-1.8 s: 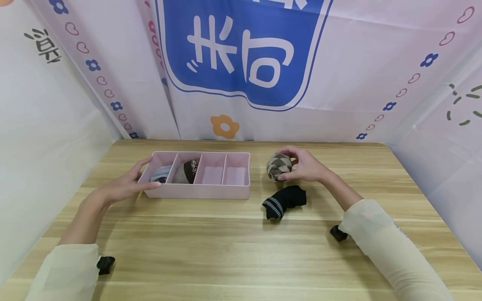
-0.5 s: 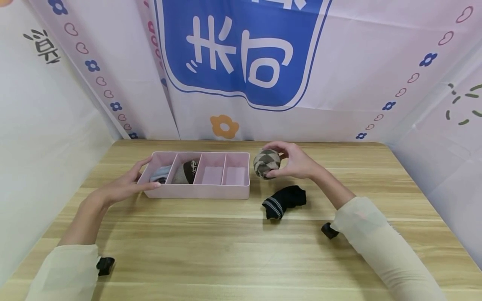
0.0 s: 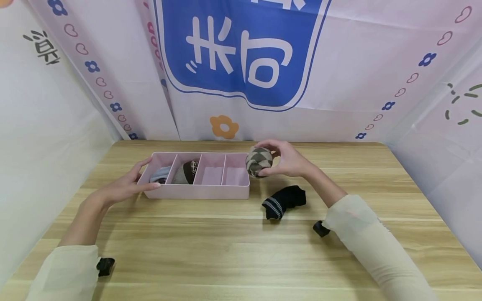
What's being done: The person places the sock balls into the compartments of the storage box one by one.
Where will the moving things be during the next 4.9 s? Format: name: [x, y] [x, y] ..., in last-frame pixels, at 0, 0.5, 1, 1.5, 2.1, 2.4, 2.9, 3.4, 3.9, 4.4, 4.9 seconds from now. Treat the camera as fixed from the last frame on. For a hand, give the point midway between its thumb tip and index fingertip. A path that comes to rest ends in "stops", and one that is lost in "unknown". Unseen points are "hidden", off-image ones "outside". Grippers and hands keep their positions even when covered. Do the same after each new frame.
brown argyle sock ball: [259, 162] [250, 163] [239, 162] [227, 161] [216, 161] [213, 163] [209, 168] [209, 172] stops
right hand: [250, 161] [241, 162] [230, 162] [218, 159] [209, 160] [206, 160] [201, 165] [200, 173] [199, 173] [207, 170] [226, 165]

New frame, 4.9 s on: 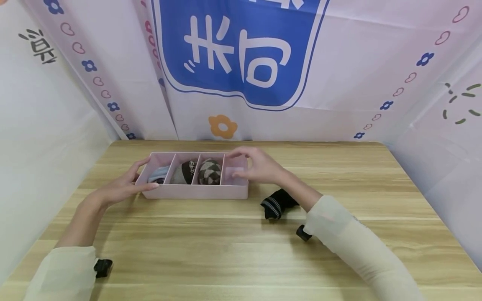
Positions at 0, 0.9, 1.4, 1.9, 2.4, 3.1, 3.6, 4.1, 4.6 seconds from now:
black striped sock bundle: [280, 201] [280, 201] [280, 201] [282, 205] [278, 207] [277, 208] [277, 200] [276, 187] [270, 175]
right hand: [224, 165] [260, 166] [271, 182] [275, 191] [272, 197] [267, 205] [268, 198] [267, 184] [261, 172]

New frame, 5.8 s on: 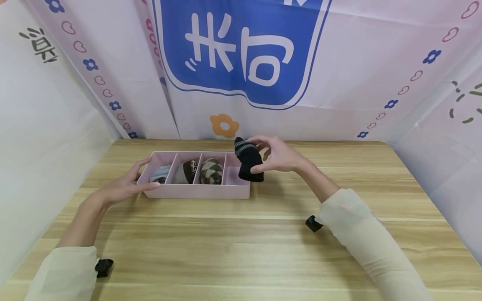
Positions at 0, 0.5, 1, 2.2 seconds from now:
black striped sock bundle: [250, 159] [240, 160] [237, 166] [237, 170]
right hand: [242, 157] [232, 158] [229, 163] [230, 173]

